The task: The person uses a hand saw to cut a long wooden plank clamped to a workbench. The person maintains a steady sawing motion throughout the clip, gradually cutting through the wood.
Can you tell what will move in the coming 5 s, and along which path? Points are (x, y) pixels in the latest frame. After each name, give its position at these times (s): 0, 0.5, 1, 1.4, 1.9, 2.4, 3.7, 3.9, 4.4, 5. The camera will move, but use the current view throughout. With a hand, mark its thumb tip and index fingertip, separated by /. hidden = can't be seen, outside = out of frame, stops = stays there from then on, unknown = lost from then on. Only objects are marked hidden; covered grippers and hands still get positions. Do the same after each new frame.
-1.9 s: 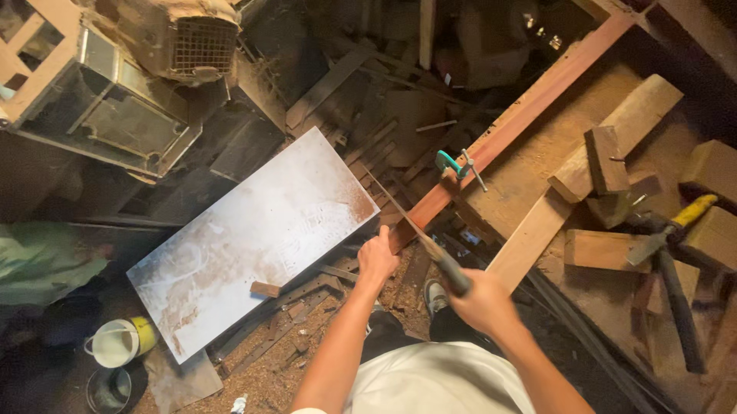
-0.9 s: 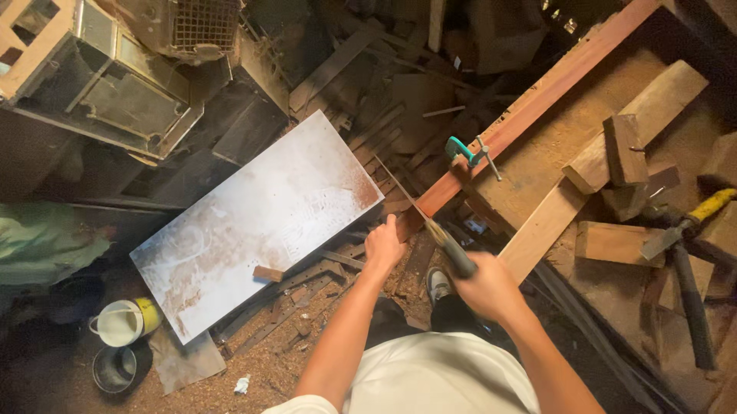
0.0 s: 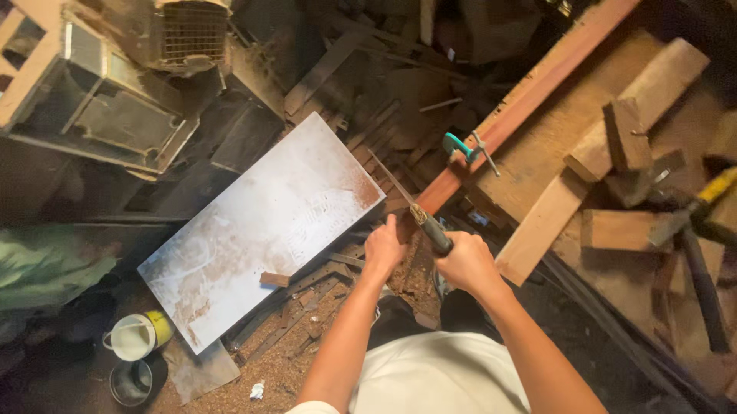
hand saw with black handle: (411, 204) (420, 214) (439, 233) (418, 207) (428, 206) (417, 207) (400, 184) (411, 200) (401, 184) (400, 188)
left hand: (404, 242)/(393, 221) (412, 242)/(391, 222) (416, 241)/(396, 219) (417, 237)/(396, 222) (416, 242)/(402, 224) (418, 249)/(403, 223) (414, 241)/(403, 219) (416, 246)/(402, 220) (416, 240)/(404, 218) (419, 248)/(403, 223)
right hand: (437, 257)/(436, 248) (449, 271)/(448, 266) (465, 291)/(476, 292) (437, 250)/(443, 248) (450, 264)/(453, 243) (435, 261)/(442, 246) (410, 222)/(413, 211) (434, 250)/(432, 232) (414, 220)/(418, 208) (413, 232)/(418, 218)

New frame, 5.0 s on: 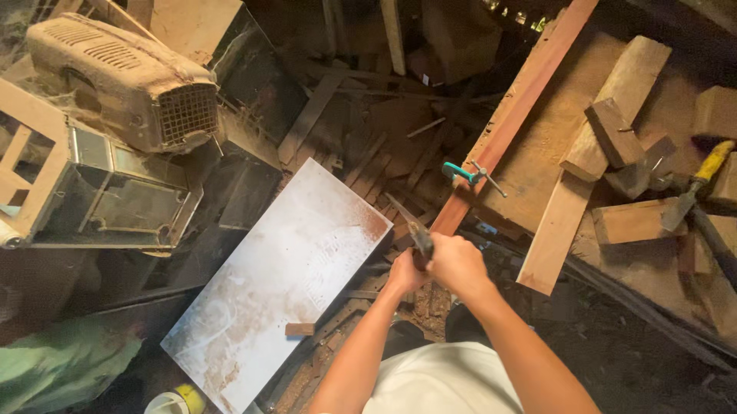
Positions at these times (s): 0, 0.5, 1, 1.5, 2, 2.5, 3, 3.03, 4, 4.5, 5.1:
hand saw with black handle: (411, 223) (442, 245) (449, 253) (415, 224) (427, 233) (448, 250) (434, 235) (436, 235) (457, 248) stops
left hand: (438, 274)/(417, 251) (438, 273)/(418, 257) (438, 271)/(417, 257) (437, 271)/(417, 255) (436, 270)/(414, 254) (432, 268)/(415, 256) (431, 266)/(412, 250) (430, 266)/(412, 250) (422, 262)/(404, 239) stops
right hand: (433, 264)/(434, 249) (473, 292)/(476, 287) (495, 318)/(491, 301) (439, 265)/(434, 252) (458, 279)/(453, 267) (486, 307)/(486, 300) (488, 289)/(485, 281) (491, 292)/(490, 285) (527, 312)/(525, 308) (507, 305)/(507, 297) (515, 301)/(513, 294)

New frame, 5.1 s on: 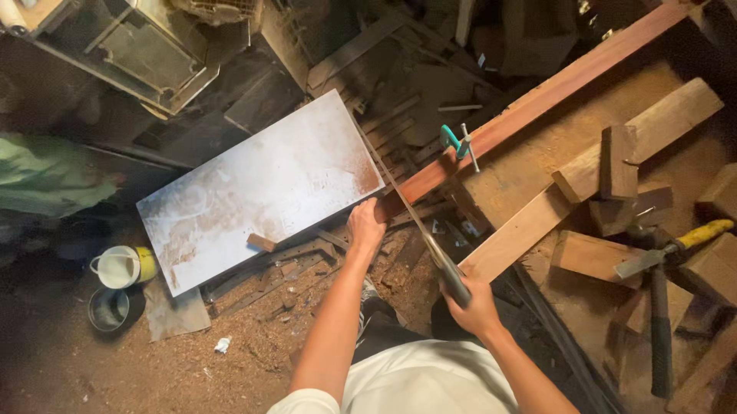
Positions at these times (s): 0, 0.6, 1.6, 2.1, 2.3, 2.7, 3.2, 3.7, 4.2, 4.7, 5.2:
hand saw with black handle: (415, 216) (418, 217) (400, 196) (422, 225) (407, 204) (413, 215) (407, 208) (415, 216) (410, 216) (413, 217) (422, 224)
left hand: (382, 220)/(376, 200) (385, 221)/(378, 198) (385, 227)/(376, 205) (399, 230)/(385, 218) (408, 241)/(413, 244) (417, 247)/(422, 264) (443, 251)/(438, 254) (454, 265)/(447, 270) (451, 258)/(445, 263) (454, 264)/(447, 267) (470, 277)/(460, 285)
right hand: (446, 288)/(447, 282) (454, 289)/(454, 289) (430, 261)/(435, 258) (453, 297)/(457, 294) (436, 271)/(439, 266) (448, 289)/(452, 288) (437, 274)/(439, 266) (445, 289)/(450, 289) (445, 281)/(449, 282) (445, 292)/(450, 289) (463, 305)/(468, 306)

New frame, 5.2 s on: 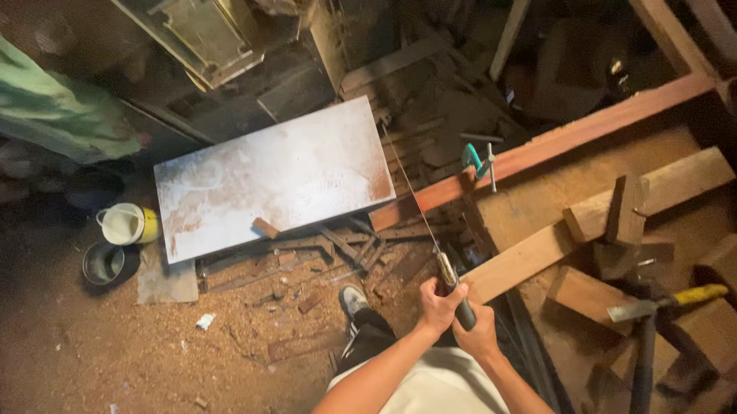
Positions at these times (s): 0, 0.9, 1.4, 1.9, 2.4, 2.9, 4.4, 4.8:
hand saw with black handle: (428, 227) (414, 198) (419, 203) (428, 233) (426, 218) (424, 211) (432, 236) (428, 224)
left hand: (464, 287)/(453, 295) (440, 235)/(435, 241) (446, 244)/(438, 252) (461, 286)/(451, 294) (457, 280)/(449, 286) (451, 260)/(445, 267) (460, 286)/(454, 294) (457, 273)/(452, 280)
right hand: (452, 314)/(457, 317) (429, 262)/(436, 264) (435, 269)/(443, 276) (450, 311)/(454, 313) (444, 305)/(450, 308) (441, 286)/(445, 289) (451, 314)/(454, 313) (447, 303)/(450, 302)

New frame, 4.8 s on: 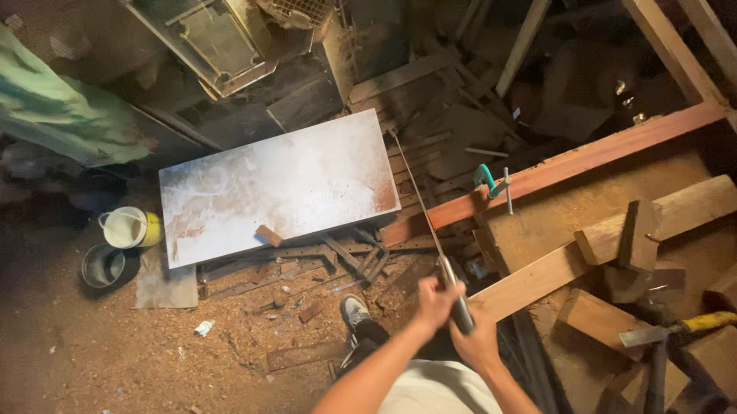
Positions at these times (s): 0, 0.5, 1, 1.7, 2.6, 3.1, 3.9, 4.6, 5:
hand saw with black handle: (434, 235) (431, 227) (425, 211) (427, 223) (445, 259) (436, 238) (444, 261) (444, 264) (430, 227)
left hand: (462, 284)/(457, 291) (455, 267)/(451, 281) (447, 244)/(442, 262) (452, 263)/(442, 278) (474, 311)/(460, 326) (467, 289)/(459, 297) (468, 310)/(464, 324) (468, 313)/(460, 318) (448, 258)/(446, 270)
right hand: (452, 315)/(455, 314) (448, 304)/(452, 305) (442, 276)/(447, 282) (446, 299)/(451, 301) (463, 342)/(464, 346) (457, 320)/(461, 314) (459, 346)/(465, 350) (461, 350)/(466, 352) (443, 294)/(447, 295)

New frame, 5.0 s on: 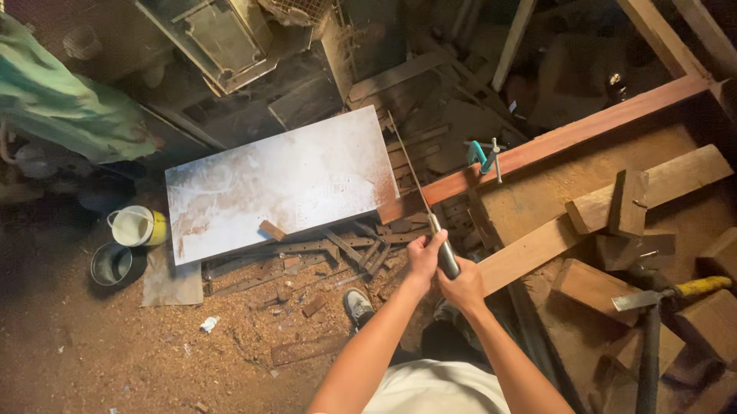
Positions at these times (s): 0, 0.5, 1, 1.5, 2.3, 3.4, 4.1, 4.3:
hand saw with black handle: (425, 204) (428, 209) (440, 237) (437, 225) (416, 189) (439, 228) (436, 228) (427, 201)
left hand: (442, 232)/(441, 245) (448, 242)/(441, 255) (468, 286)/(460, 301) (456, 262)/(451, 279) (429, 219)/(422, 235) (458, 272)/(442, 290) (451, 261)/(436, 280) (441, 229)/(426, 247)
right hand: (438, 267)/(442, 268) (444, 278)/(447, 277) (461, 320)/(465, 326) (452, 299)/(459, 302) (428, 255)/(433, 251) (455, 309)/(459, 314) (448, 302)/(451, 298) (437, 267)/(442, 266)

